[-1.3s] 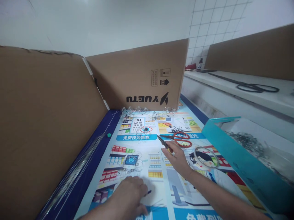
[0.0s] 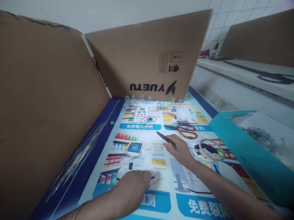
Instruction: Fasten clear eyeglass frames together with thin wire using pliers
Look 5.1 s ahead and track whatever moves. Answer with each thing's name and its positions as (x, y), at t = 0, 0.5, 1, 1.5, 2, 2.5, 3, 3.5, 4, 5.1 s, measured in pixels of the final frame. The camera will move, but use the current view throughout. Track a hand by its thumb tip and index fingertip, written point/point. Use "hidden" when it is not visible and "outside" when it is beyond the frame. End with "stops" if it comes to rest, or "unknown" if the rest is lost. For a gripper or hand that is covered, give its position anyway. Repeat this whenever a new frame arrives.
yellow-handled pliers: (167, 140) (165, 141) (165, 141) (164, 142) (166, 149) (161, 174) (162, 166) (158, 123) (154, 117) (157, 120)
thin wire piece: (154, 183) (157, 190) (157, 183) (157, 186) (156, 180) (152, 178) (147, 167) (146, 120) (143, 123) (147, 122)
left hand: (142, 186)/(146, 185) (145, 188)/(148, 190) (142, 185)/(148, 187) (148, 184)/(150, 189) (148, 180)/(151, 183) (148, 180)/(148, 185) (139, 172)/(142, 178) (136, 129)/(141, 132) (138, 124)/(139, 127) (148, 120)/(144, 121)
right hand: (165, 144)/(165, 139) (164, 145)/(163, 139) (164, 146)/(163, 140) (164, 146)/(162, 141) (162, 154)/(164, 157) (163, 178)/(167, 181) (161, 171)/(166, 172) (158, 130)/(159, 132) (150, 124)/(151, 125) (148, 122)/(152, 122)

